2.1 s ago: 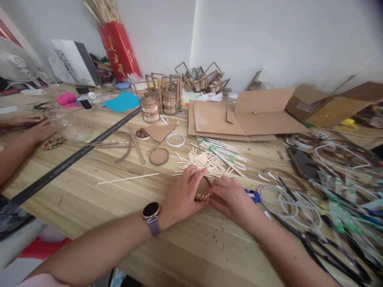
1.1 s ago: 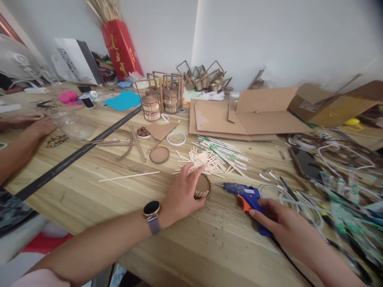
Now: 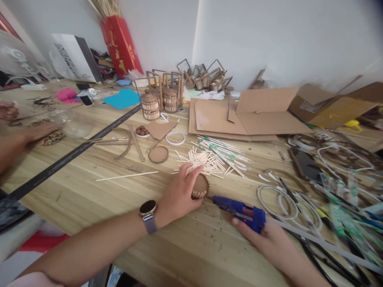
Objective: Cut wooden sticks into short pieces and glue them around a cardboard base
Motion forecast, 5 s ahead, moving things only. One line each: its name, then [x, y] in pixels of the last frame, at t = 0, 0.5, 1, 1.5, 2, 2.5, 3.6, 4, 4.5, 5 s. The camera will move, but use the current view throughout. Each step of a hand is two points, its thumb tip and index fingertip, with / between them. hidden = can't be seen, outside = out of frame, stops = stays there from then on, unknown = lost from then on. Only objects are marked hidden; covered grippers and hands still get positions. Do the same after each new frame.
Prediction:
blue hot glue gun: [247, 214] [243, 214] [242, 214] [242, 214] [242, 214] [250, 204] [237, 227] stops
short wooden stick: hidden hidden hidden hidden hidden hidden hidden [230, 181] [210, 196] [207, 195]
right hand: [233, 218]/[230, 220] [230, 217]/[226, 216] [229, 217]/[225, 215] [229, 216]/[225, 214] [228, 216]/[224, 213] [235, 207]/[234, 212] [232, 176]/[226, 177] [237, 180]/[230, 183] [212, 196]/[211, 199] [211, 195]/[210, 200]

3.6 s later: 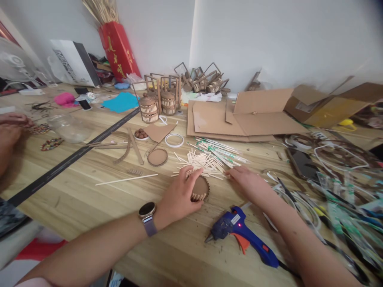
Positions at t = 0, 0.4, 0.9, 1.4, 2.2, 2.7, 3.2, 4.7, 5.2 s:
blue hot glue gun: [238, 227] [238, 227] [238, 227] [238, 227] [238, 227] [238, 227] [238, 227] [245, 203] [242, 205]
short wooden stick: hidden [229, 182] [210, 198] [207, 197] [207, 199] [205, 197] hidden hidden hidden
right hand: [231, 177]/[225, 178] [236, 181]/[229, 184] [212, 198]/[211, 200] [211, 196]/[210, 202] [211, 195]/[212, 203] [211, 196]/[207, 189] [247, 246]/[245, 237] [230, 209]/[231, 210] [230, 210]/[224, 207]

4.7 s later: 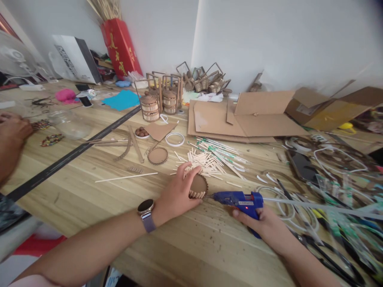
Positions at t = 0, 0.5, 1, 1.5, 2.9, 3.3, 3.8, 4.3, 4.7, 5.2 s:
blue hot glue gun: [244, 203] [241, 204] [240, 206] [239, 207] [231, 226] stops
short wooden stick: [234, 184] [234, 184] [234, 184] [234, 184] [234, 184] [230, 184] [218, 193] [206, 197] stops
right hand: [229, 209]/[230, 210] [229, 210]/[223, 206] [228, 210]/[223, 207] [228, 210]/[224, 208] [241, 191]/[244, 197] [233, 185]/[229, 186] [220, 190]/[221, 196] [210, 196]/[208, 200] stops

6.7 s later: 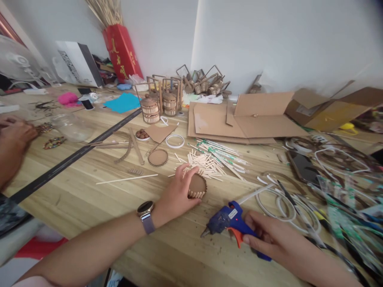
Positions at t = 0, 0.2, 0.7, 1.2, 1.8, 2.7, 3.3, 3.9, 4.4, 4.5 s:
blue hot glue gun: [235, 221] [233, 215] [252, 209] [245, 212] [247, 211] [243, 222] [239, 223] [236, 226] [242, 224] [240, 224]
right hand: [241, 234]/[252, 239] [242, 227]/[243, 225] [236, 216]/[241, 219] [230, 221]/[228, 221] [229, 216]/[234, 225] [232, 226]/[244, 249] [233, 232]/[245, 247] [227, 234]/[247, 250] [237, 216]/[260, 250] [238, 216]/[257, 247]

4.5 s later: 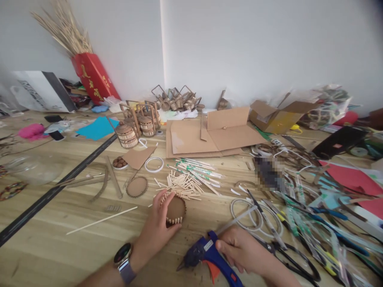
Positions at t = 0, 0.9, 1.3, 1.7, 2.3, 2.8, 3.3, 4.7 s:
blue hot glue gun: [209, 251] [199, 254] [199, 254] [199, 254] [199, 254] [199, 254] [199, 254] [217, 227]
left hand: [173, 220]/[175, 193] [179, 221]/[185, 205] [181, 224]/[191, 212] [185, 229]/[194, 217] [187, 230]/[192, 214] [180, 226]/[192, 214] [183, 225]/[181, 200] [181, 221]/[175, 189]
right hand: [212, 238]/[233, 265] [217, 239]/[235, 260] [217, 238]/[237, 261] [219, 240]/[239, 265] [184, 256]/[177, 259] [138, 285]/outside [205, 230]/[213, 241] [208, 233]/[212, 238]

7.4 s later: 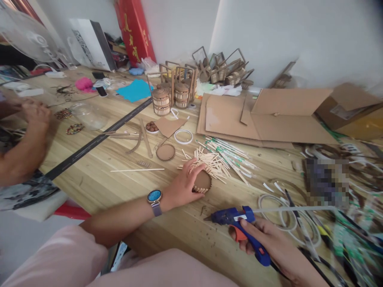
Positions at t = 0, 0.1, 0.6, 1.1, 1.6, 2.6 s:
short wooden stick: hidden hidden [223, 180] [222, 184] [218, 183] [210, 191]
right hand: [237, 217]/[236, 238] [234, 219]/[238, 239] [231, 187]/[228, 188] [228, 189]/[222, 188] [223, 188]/[217, 185] [212, 193]/[212, 196]

